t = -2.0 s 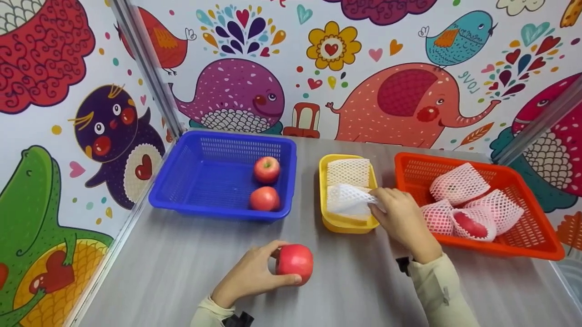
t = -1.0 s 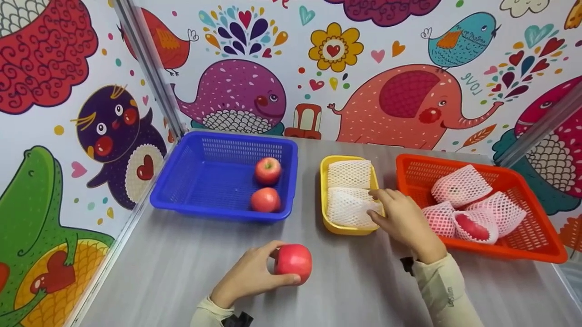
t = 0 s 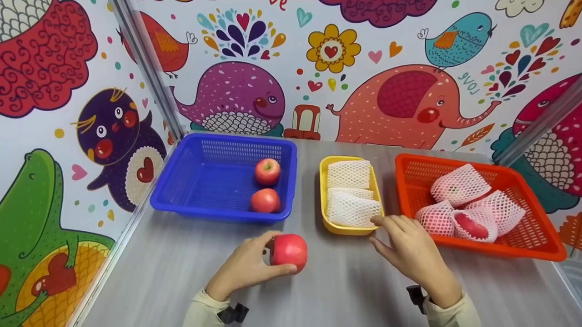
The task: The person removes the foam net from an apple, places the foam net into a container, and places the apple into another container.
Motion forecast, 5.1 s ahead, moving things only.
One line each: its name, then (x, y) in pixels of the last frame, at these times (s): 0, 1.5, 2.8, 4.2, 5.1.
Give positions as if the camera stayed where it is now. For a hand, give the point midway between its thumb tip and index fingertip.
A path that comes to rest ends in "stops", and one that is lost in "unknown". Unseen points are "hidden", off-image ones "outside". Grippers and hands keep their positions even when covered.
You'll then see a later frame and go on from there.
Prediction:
red apple: (289, 253) (246, 180) (238, 181) stops
white foam net: (460, 184) (460, 184) (460, 184) (450, 187) (446, 181)
left hand: (289, 255) (242, 187) (260, 231) (261, 243) (262, 244)
right hand: (371, 235) (372, 250) (366, 255) (441, 190) (445, 190)

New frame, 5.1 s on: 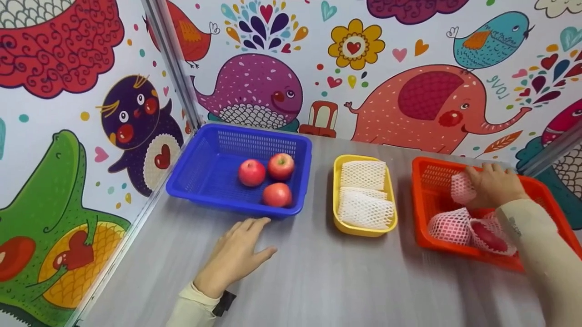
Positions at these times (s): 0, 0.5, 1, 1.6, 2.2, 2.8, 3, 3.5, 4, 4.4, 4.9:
red apple: (469, 188) (443, 196) (374, 253) (348, 273) (347, 271) (339, 268) (337, 268) (327, 268) (318, 261) (309, 255) (308, 260)
white foam net: (466, 188) (439, 195) (375, 254) (349, 273) (347, 271) (341, 269) (340, 269) (331, 269) (332, 267) (353, 244) (362, 172)
left hand: (271, 238) (280, 240) (285, 242) (288, 247) (297, 256) (322, 276) (325, 280) (319, 274) (319, 263) (307, 259) (307, 262)
right hand: (463, 197) (440, 201) (377, 256) (347, 278) (346, 275) (339, 272) (337, 272) (331, 276) (342, 268) (369, 244) (379, 176)

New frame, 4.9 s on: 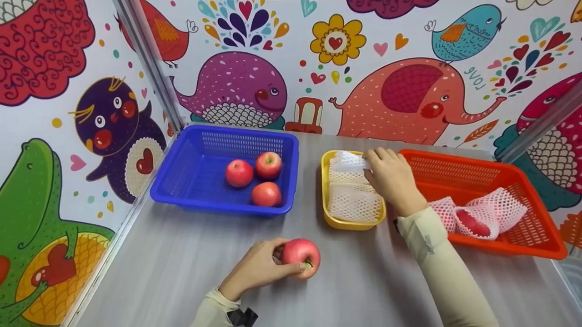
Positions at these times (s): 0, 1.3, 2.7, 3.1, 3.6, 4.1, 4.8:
red apple: (301, 258) (297, 254) (237, 190) stops
white foam net: (350, 167) (356, 180) stops
left hand: (300, 259) (295, 255) (234, 195) (244, 197) (269, 233) (271, 236) (271, 240)
right hand: (366, 170) (376, 232) (375, 247) (377, 248) (374, 249) (393, 236) (481, 205)

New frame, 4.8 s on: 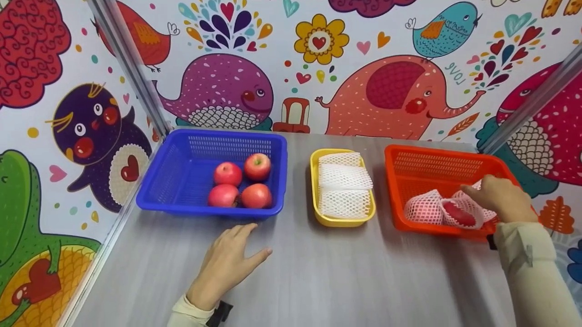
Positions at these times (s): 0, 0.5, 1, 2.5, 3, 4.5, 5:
red apple: (460, 213) hidden hidden (340, 264) (331, 276) (319, 269) (311, 266)
white foam net: (463, 213) hidden hidden (339, 265) (330, 276) (319, 269) (316, 265)
left hand: (264, 242) (263, 245) (264, 245) (269, 246) (271, 247) (311, 274) (305, 270)

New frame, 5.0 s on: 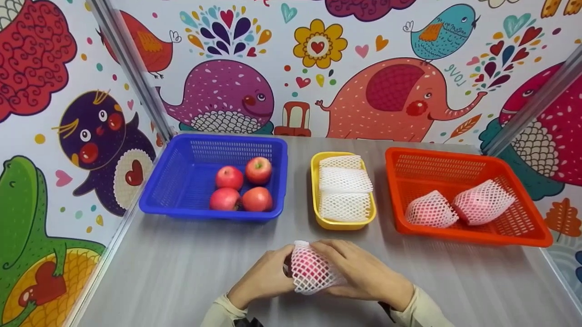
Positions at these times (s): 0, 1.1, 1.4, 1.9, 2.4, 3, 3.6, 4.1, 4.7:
red apple: (309, 269) (286, 261) (284, 263) (284, 265) (284, 264) (284, 264) (283, 261) (250, 204) (243, 173)
white foam net: (314, 268) (344, 196) (346, 160) (337, 188) (340, 182) (345, 177) stops
left hand: (304, 273) (286, 264) (285, 266) (284, 267) (285, 266) (286, 267) (284, 263) (252, 208) (244, 178)
right hand: (317, 272) (364, 194) (365, 161) (349, 194) (357, 191) (364, 231) (364, 242) (363, 247) (363, 251)

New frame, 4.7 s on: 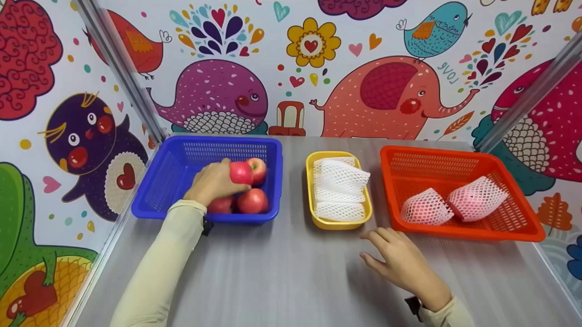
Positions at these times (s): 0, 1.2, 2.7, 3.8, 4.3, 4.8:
apple in white foam net: (476, 199) (476, 199) (468, 201) (461, 188) (414, 208) (352, 256)
left hand: (239, 180) (250, 245) (257, 256) (259, 258) (263, 257) (270, 260)
right hand: (360, 251) (355, 257) (461, 211) (457, 196) (410, 212) (351, 257)

